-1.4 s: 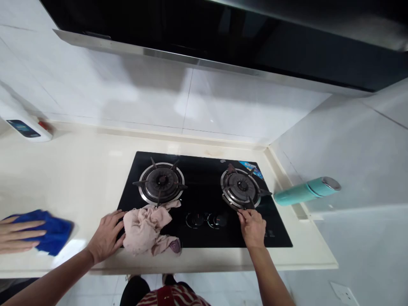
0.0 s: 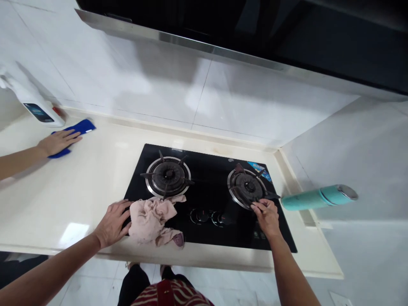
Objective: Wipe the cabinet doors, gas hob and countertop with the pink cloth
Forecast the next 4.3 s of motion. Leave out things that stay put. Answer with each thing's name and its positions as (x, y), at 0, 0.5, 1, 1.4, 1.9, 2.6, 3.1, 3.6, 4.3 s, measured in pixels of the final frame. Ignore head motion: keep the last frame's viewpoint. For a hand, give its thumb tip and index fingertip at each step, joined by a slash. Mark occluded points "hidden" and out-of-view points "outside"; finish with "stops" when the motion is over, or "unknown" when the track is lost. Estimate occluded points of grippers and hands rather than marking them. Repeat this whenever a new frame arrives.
pink cloth: (154, 221) (154, 221) (154, 221) (154, 221) (154, 221) (154, 221) (154, 221) (153, 220) (178, 215)
left hand: (131, 221)/(136, 210) (132, 222)/(137, 209) (132, 222)/(136, 211) (132, 222)/(137, 211) (132, 223)/(137, 211) (133, 222)/(138, 211) (134, 223)/(138, 210) (133, 224)/(137, 212) (102, 232)/(108, 229)
right hand: (254, 204)/(252, 205) (253, 205)/(252, 205) (254, 205)/(252, 205) (250, 206)/(250, 203) (242, 197)/(240, 197) (240, 198)/(240, 199) (256, 200)/(255, 195) (145, 233)/(152, 213) (183, 216)/(184, 207)

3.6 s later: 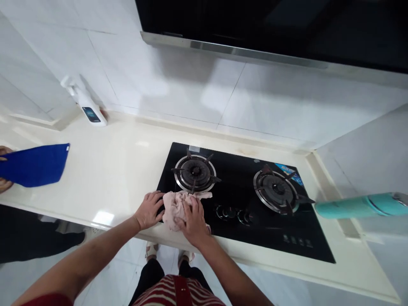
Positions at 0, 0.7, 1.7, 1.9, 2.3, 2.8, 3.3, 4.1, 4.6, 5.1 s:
pink cloth: (182, 210) (204, 209) (155, 203) (165, 198) (168, 196) (159, 155) (149, 196) (171, 213) (189, 220) hidden
left hand: (165, 212)/(168, 202) (142, 214)/(147, 212) (159, 216)/(162, 203) (173, 209)/(174, 204) (171, 206)/(173, 197) (165, 158)/(165, 151) (158, 201)/(160, 192) (179, 229)/(182, 225) (180, 211)/(187, 205) (147, 196)/(150, 191)
right hand: (178, 220)/(182, 203) (210, 209)/(211, 201) (203, 219)/(207, 213) (202, 219)/(206, 212) (202, 220)/(207, 214) (202, 219)/(206, 214) (202, 219)/(206, 213) (206, 222)/(207, 215) (186, 218)/(201, 208) unknown

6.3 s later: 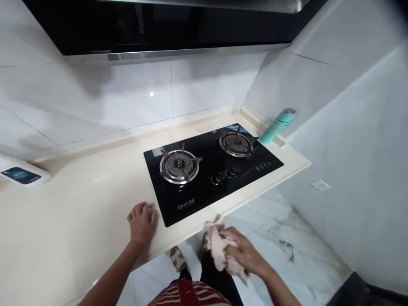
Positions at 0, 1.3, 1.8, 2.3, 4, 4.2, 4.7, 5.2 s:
pink cloth: (222, 249) (215, 244) (219, 253) (225, 264) (186, 203) (180, 208) (182, 207) (182, 202)
left hand: (153, 212)/(151, 207) (154, 212)/(151, 206) (184, 250)/(190, 228) (219, 269)/(218, 270) (143, 154)/(143, 162) (147, 196)/(150, 191) (165, 214)/(168, 203) (176, 211)/(179, 200)

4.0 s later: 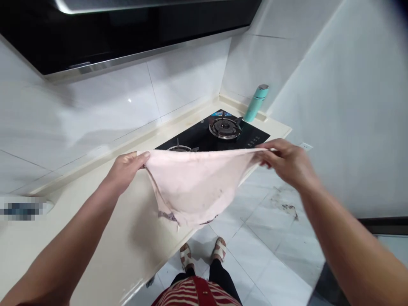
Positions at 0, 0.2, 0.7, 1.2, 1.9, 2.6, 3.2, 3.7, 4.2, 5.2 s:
pink cloth: (199, 184) (193, 195) (192, 197) (191, 193) (164, 205) (214, 187) (178, 217) (154, 210) (150, 209) (140, 163)
left hand: (149, 151)/(149, 161) (160, 192)/(160, 188) (179, 207)/(179, 197) (188, 202)/(188, 191) (154, 222)/(152, 211) (212, 214)/(210, 199) (153, 240)/(158, 230) (154, 227)/(150, 213) (162, 206)/(155, 193) (149, 157)/(148, 153)
right hand: (258, 147)/(253, 149) (230, 183)/(227, 182) (209, 194)/(209, 185) (196, 178)/(199, 169) (166, 200)/(169, 187) (224, 172)/(230, 164) (188, 210)/(195, 197) (150, 198)/(152, 185) (190, 188)/(190, 182) (189, 189)/(194, 180)

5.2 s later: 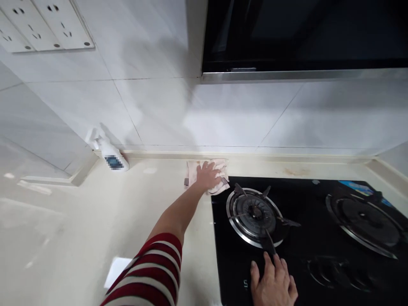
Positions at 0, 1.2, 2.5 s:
pink cloth: (207, 176) (196, 246) outside
left hand: (221, 178)/(220, 171) (216, 262)/(214, 250) outside

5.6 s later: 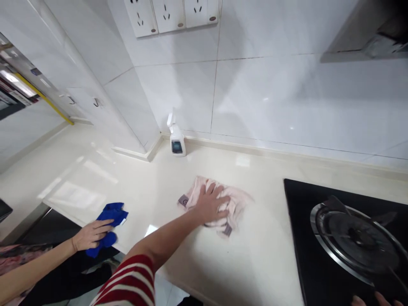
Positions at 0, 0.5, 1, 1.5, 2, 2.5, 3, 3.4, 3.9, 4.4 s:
pink cloth: (215, 204) (178, 189) (156, 241) (248, 286) outside outside outside outside outside outside
left hand: (227, 213)/(228, 199) (189, 190)/(187, 179) (169, 240)/(164, 225) (273, 304)/(272, 278) outside outside/(373, 294) (289, 258)/(291, 248) (279, 252)/(280, 241) (273, 249)/(276, 240) (275, 254)/(276, 243)

